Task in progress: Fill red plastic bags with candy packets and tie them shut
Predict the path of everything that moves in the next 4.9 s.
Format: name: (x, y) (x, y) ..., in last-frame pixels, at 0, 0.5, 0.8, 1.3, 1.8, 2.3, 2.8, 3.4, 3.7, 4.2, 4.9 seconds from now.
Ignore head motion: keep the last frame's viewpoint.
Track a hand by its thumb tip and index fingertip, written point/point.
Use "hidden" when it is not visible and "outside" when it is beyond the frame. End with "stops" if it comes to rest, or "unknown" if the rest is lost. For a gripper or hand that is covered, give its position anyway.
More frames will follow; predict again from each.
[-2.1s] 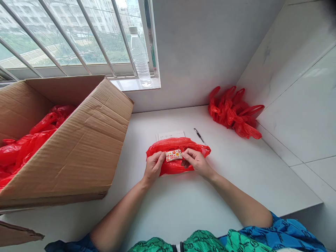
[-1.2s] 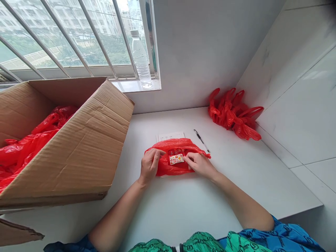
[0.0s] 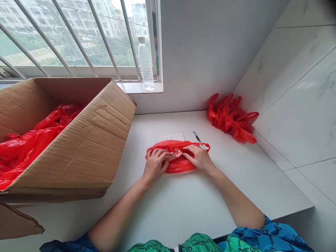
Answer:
left hand: (167, 159)/(173, 157) (173, 160)/(173, 158) (172, 159)/(172, 162) (173, 161)/(172, 164) (173, 160)/(172, 163) (170, 158)/(167, 165) (167, 156)/(167, 163) (175, 166)/(178, 164) (168, 158)/(169, 153) (170, 158)/(170, 151) (177, 166)/(176, 147)
right hand: (185, 154)/(183, 150) (181, 161)/(177, 152) (178, 162)/(178, 149) (179, 158)/(179, 157) (182, 153)/(182, 160) (184, 151)/(184, 160) (185, 151)/(184, 160) (177, 164)/(176, 149) (181, 156)/(177, 152) (181, 156)/(179, 158) (184, 153)/(182, 150)

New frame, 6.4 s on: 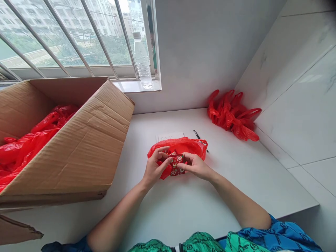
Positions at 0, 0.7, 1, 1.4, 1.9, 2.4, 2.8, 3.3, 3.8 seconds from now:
red plastic bag with candy packets: (177, 149) (177, 149) (177, 149) (177, 149) (178, 158) (177, 162) (176, 143) (168, 146) (181, 144)
red printed candy packet: (178, 162) (180, 167) (183, 160) (182, 159) (184, 156) (184, 156) hidden hidden hidden
left hand: (171, 158)/(169, 149) (173, 160)/(171, 164) (168, 155)/(168, 163) (174, 162)/(173, 168) (153, 151)/(157, 152) (158, 173)/(157, 172) (133, 113)/(128, 99) (161, 134)/(163, 126) (177, 138)/(179, 139)
right hand: (178, 165)/(175, 163) (180, 160)/(181, 163) (185, 152)/(187, 158) (185, 152)/(186, 158) (196, 147)/(194, 146) (203, 144)/(202, 143) (221, 102)/(214, 107) (167, 146)/(170, 113) (184, 118)/(175, 119)

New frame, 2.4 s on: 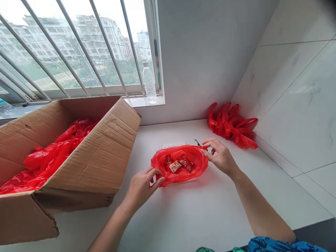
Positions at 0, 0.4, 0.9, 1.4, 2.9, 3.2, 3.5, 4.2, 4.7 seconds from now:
red plastic bag with candy packets: (180, 165) (177, 145) (171, 148) (182, 148) (179, 153) (178, 155) (177, 154) (179, 163) (173, 165)
left hand: (163, 178)/(162, 177) (144, 123)/(141, 113) (166, 139)/(167, 133) (179, 144)/(182, 146) (176, 143)/(176, 135) (174, 144)/(176, 137) (171, 137)/(173, 132) (167, 149)/(162, 139) (173, 158)/(172, 149)
right hand: (203, 150)/(203, 150) (214, 113)/(209, 117) (171, 150)/(173, 123) (185, 127)/(177, 128) (181, 143)/(175, 141) (176, 145)/(176, 143) (182, 147)/(180, 150) (194, 163)/(188, 143) (176, 165)/(171, 150)

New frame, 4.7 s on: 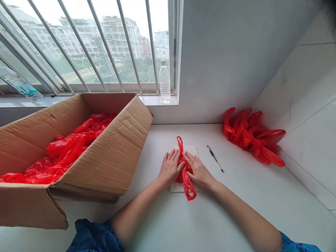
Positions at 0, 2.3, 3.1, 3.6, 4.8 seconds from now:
red plastic bag with candy packets: (182, 169) (179, 176) stops
left hand: (184, 162)/(183, 152) outside/(21, 186) (71, 156)/(70, 157) unknown
right hand: (185, 171)/(182, 153) (188, 177)/(183, 167) stops

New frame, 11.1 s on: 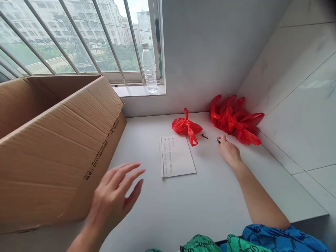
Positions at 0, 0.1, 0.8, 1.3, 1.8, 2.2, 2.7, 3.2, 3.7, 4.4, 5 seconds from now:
black and clear pen: (219, 141) (221, 145) (192, 150) (193, 156) (192, 157) (191, 158) (190, 158) (191, 158) (190, 152) (185, 150) (184, 150)
white notepad with handwriting: (177, 156) (177, 156) (177, 163) (177, 162) (176, 163) (176, 164) (175, 164) (175, 163) stops
left hand: (138, 182)/(144, 170) (160, 179)/(165, 167) (165, 178)/(172, 169) (160, 170)/(162, 159) (155, 159)/(158, 153) (158, 161)/(160, 153) (160, 169)/(160, 160) (155, 160)/(158, 154) (160, 171)/(166, 162) stops
right hand: (222, 145)/(219, 139) (219, 147)/(217, 143) (180, 150)/(180, 152) (188, 150)/(187, 146) (186, 154)/(185, 148) (185, 158)/(184, 148) (185, 158)/(183, 148) (185, 157)/(183, 148) (184, 146)/(181, 142) (175, 150)/(176, 154) (175, 150)/(176, 154)

